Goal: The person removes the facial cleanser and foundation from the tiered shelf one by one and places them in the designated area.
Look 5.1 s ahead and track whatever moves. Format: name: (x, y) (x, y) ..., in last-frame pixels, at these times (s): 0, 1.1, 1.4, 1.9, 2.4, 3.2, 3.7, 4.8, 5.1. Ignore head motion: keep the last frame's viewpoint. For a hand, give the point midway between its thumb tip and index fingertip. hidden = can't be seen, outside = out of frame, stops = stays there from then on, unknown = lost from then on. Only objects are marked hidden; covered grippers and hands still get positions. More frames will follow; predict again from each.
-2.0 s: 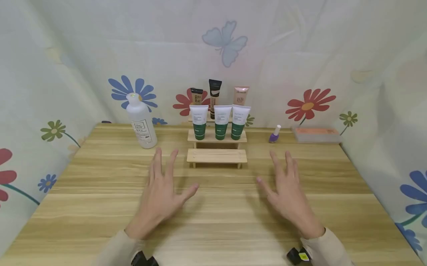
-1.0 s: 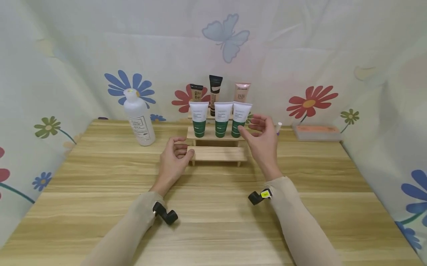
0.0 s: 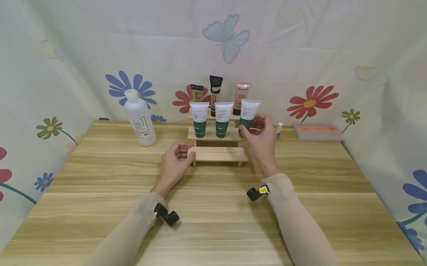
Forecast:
white and green cleanser tube: (248, 117) (335, 124) (348, 129) (340, 145) (332, 152) (333, 157) stops
right hand: (243, 122) (325, 130) (337, 135) (333, 149) (328, 156) (331, 156) (337, 152) (252, 108) (229, 110)

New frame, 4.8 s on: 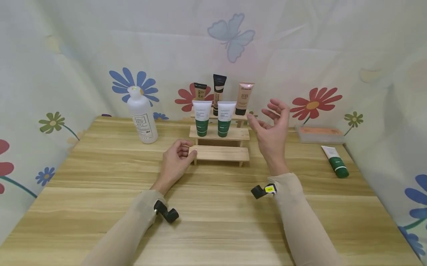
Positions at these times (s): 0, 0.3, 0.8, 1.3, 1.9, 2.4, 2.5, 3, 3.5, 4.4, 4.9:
white and green cleanser tube: (225, 119) (225, 119) (225, 118) (225, 118) (234, 115) (269, 110) (278, 109) (317, 115) (333, 126) (313, 150) (308, 157)
right hand: (255, 108) (231, 109) (221, 117) (220, 120) (230, 117) (262, 113) (271, 113) (310, 118) (325, 128) (307, 152) (303, 156)

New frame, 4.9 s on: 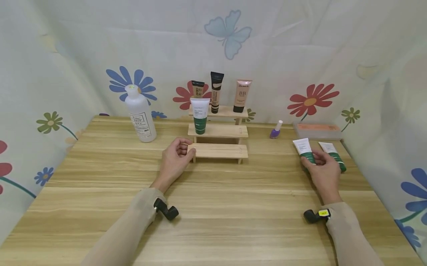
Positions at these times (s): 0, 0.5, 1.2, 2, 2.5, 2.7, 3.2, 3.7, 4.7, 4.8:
white and green cleanser tube: (306, 153) (305, 156) (309, 161) stops
white and green cleanser tube: (200, 116) (200, 116) (200, 116) (200, 116) (200, 116) (200, 116) (201, 115) (201, 116) (214, 111) (219, 110)
right hand: (300, 153) (300, 154) (305, 149) (282, 122) (236, 113) (220, 113) (199, 115) (197, 117) (211, 114) (215, 113)

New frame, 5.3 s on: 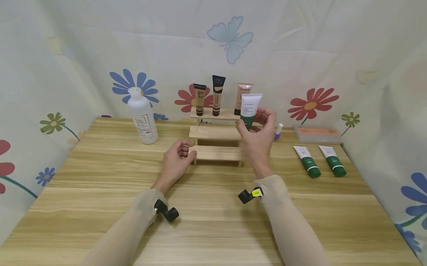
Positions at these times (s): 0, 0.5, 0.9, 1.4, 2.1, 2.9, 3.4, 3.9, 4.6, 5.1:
white and green cleanser tube: (249, 112) (283, 107) (295, 112) (298, 128) (285, 149) (280, 156) stops
right hand: (243, 116) (275, 111) (288, 116) (291, 132) (280, 153) (275, 157) (278, 155) (283, 150) (278, 128) (254, 106)

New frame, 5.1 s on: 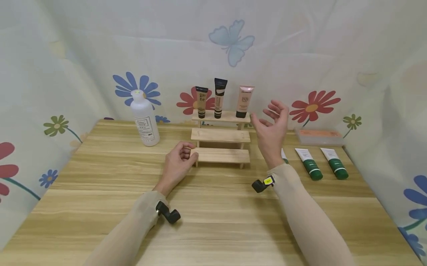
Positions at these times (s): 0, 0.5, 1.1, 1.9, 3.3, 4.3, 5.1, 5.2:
pink BB cream tube: (244, 101) (244, 101) (245, 101) (245, 100) (307, 121) (355, 164) (355, 193) (353, 196)
right hand: (256, 108) (243, 101) (239, 101) (240, 101) (300, 122) (347, 162) (348, 192) (348, 194)

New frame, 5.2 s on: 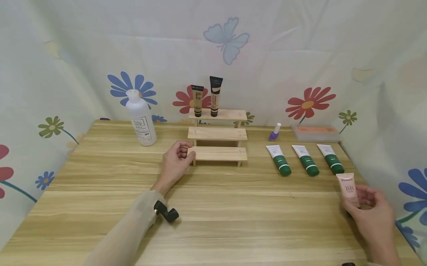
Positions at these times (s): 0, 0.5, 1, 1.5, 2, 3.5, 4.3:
pink BB cream tube: (349, 191) (345, 195) (347, 197) stops
right hand: (344, 190) (340, 193) (341, 193) (351, 187) (354, 176) (229, 100) (212, 98)

